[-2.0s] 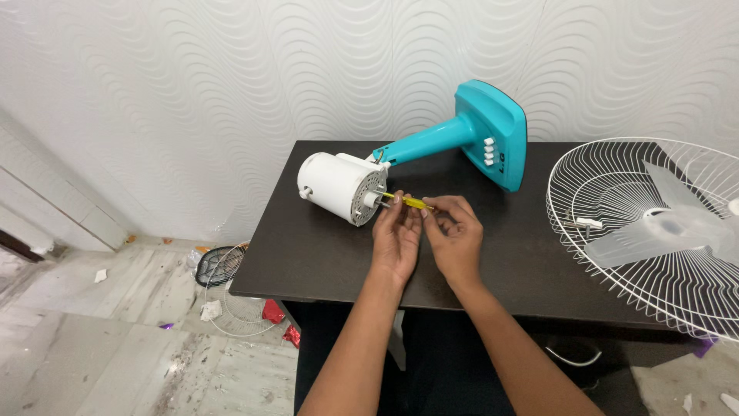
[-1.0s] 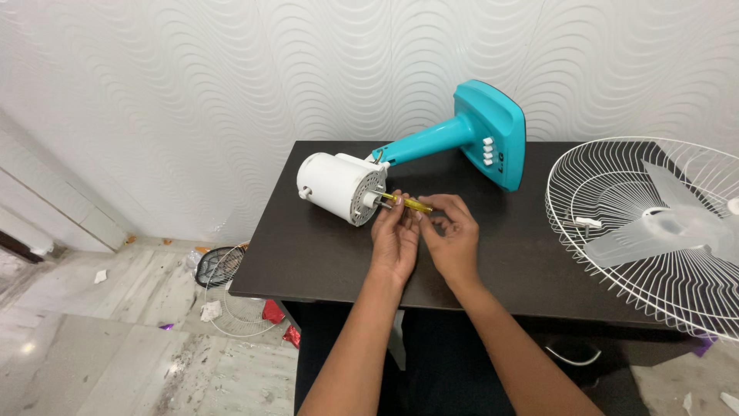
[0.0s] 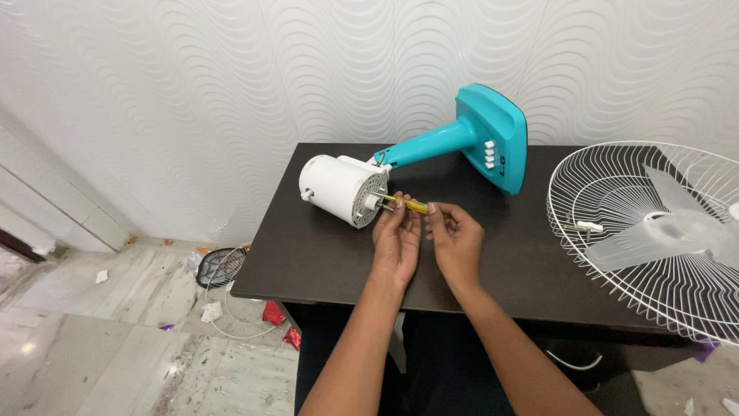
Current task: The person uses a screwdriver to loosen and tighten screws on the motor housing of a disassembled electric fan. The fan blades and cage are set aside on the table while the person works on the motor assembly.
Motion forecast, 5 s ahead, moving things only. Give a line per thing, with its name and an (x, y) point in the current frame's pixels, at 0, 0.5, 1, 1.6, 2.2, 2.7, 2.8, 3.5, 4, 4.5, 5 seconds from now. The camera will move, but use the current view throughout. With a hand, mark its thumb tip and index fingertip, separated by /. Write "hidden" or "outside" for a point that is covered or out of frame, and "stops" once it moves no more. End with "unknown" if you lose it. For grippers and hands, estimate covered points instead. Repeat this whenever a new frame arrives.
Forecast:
left hand: (399, 203)/(401, 194) (399, 204)/(401, 194) (399, 204)/(401, 194) (388, 206)/(403, 204) (357, 195)/(343, 179) (360, 200)/(340, 167) stops
right hand: (427, 211)/(429, 204) (428, 211)/(426, 205) (428, 214)/(428, 205) (427, 213)/(431, 201) (437, 203)/(431, 195) (416, 214)/(416, 209) (416, 214)/(415, 210) (417, 211)/(415, 209) (417, 213)/(415, 212) (416, 212)/(415, 211) (406, 218)/(407, 212)

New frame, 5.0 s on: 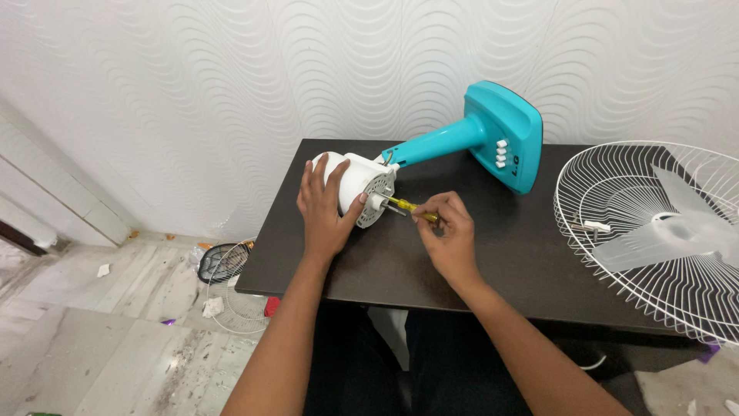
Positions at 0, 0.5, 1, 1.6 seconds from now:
yellow screwdriver: (410, 208) (409, 197) (397, 198) (406, 210)
right hand: (412, 215)/(413, 209) (401, 204)/(402, 186) (396, 199)/(400, 191) (392, 204)/(398, 201)

